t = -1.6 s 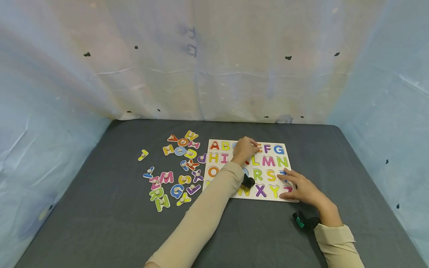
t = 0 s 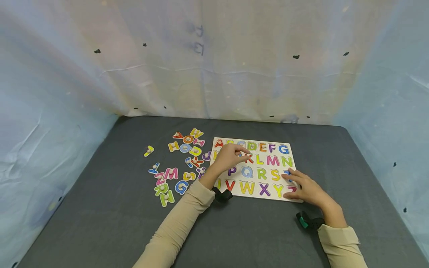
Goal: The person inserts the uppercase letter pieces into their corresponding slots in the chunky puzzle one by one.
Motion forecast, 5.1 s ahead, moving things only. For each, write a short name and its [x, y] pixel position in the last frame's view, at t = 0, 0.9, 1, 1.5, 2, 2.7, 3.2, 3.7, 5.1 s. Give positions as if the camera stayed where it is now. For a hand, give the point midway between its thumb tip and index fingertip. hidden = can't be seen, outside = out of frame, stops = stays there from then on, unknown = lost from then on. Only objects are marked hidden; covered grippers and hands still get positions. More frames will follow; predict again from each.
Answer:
purple letter F piece: [198, 186] [198, 186] [198, 186] [198, 186] [199, 186] [197, 186] [201, 179] [218, 164] [269, 149]
left hand: [247, 156] [201, 174] [198, 178] [194, 185] [194, 186] [193, 187] [197, 181] [216, 167] [266, 150]

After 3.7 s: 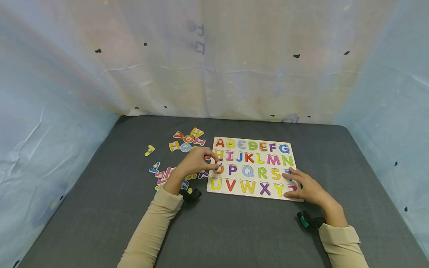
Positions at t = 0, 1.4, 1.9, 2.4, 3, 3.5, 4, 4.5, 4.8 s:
wooden alphabet puzzle board: [254, 167] [254, 167] [254, 167] [245, 168] stops
purple letter F piece: [219, 164] [269, 149] [271, 147] [264, 147] stops
purple letter P piece: [206, 153] [206, 153] [206, 153] [206, 153] [206, 153] [206, 153] [206, 153] [206, 153] [197, 153]
left hand: [216, 166] [267, 149] [268, 147] [262, 147] [260, 148] [260, 148] [258, 150] [230, 156] [201, 155]

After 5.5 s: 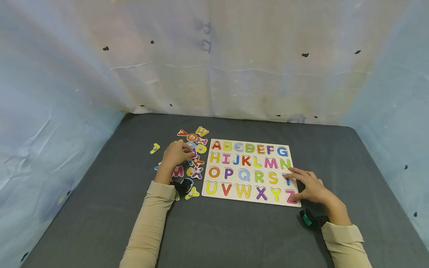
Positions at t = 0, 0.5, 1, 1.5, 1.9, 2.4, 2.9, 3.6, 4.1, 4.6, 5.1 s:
blue letter G piece: [188, 182] [188, 182] [188, 182] [188, 182] [188, 182] [188, 182] [186, 186] [197, 174] [220, 158] [246, 156] [271, 153]
purple letter P piece: [194, 153] [175, 157] hidden hidden hidden [176, 157] stops
left hand: [189, 153] [172, 157] [190, 173] [184, 172] [190, 175] [186, 180] [182, 186] [193, 174] [216, 158] [244, 155] [268, 152]

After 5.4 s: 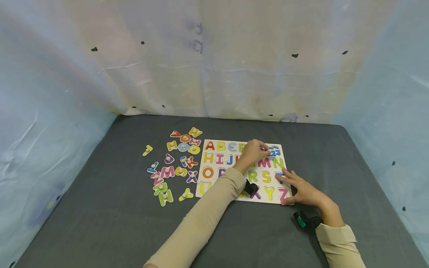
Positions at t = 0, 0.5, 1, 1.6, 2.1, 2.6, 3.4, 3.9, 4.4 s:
left hand: [268, 151] [273, 148] [273, 149] [264, 151] [236, 146] [200, 138] [168, 140] stops

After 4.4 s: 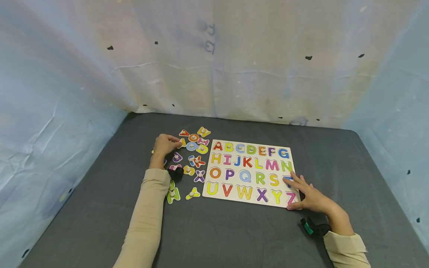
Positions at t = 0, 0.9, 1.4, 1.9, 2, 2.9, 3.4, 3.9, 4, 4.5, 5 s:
yellow letter H piece: [182, 143] [211, 153] [216, 159] stops
pink letter I piece: [203, 141] [203, 141] [203, 141] [203, 141] [203, 141] [203, 141] [204, 141] [205, 138] [205, 137] [209, 141] [218, 148]
left hand: [177, 142] [208, 152] [214, 157] [213, 155] [211, 154] [200, 140] [200, 140] [201, 139] [202, 138] [206, 141] [214, 148]

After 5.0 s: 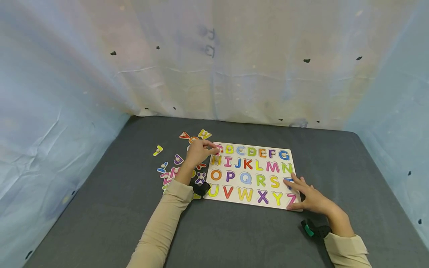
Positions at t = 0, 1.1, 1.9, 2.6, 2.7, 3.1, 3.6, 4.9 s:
pink letter I piece: [219, 150] [228, 162] stops
left hand: [215, 149] [226, 161] [207, 156] [223, 169] [223, 169] [201, 161] [190, 162] [189, 159]

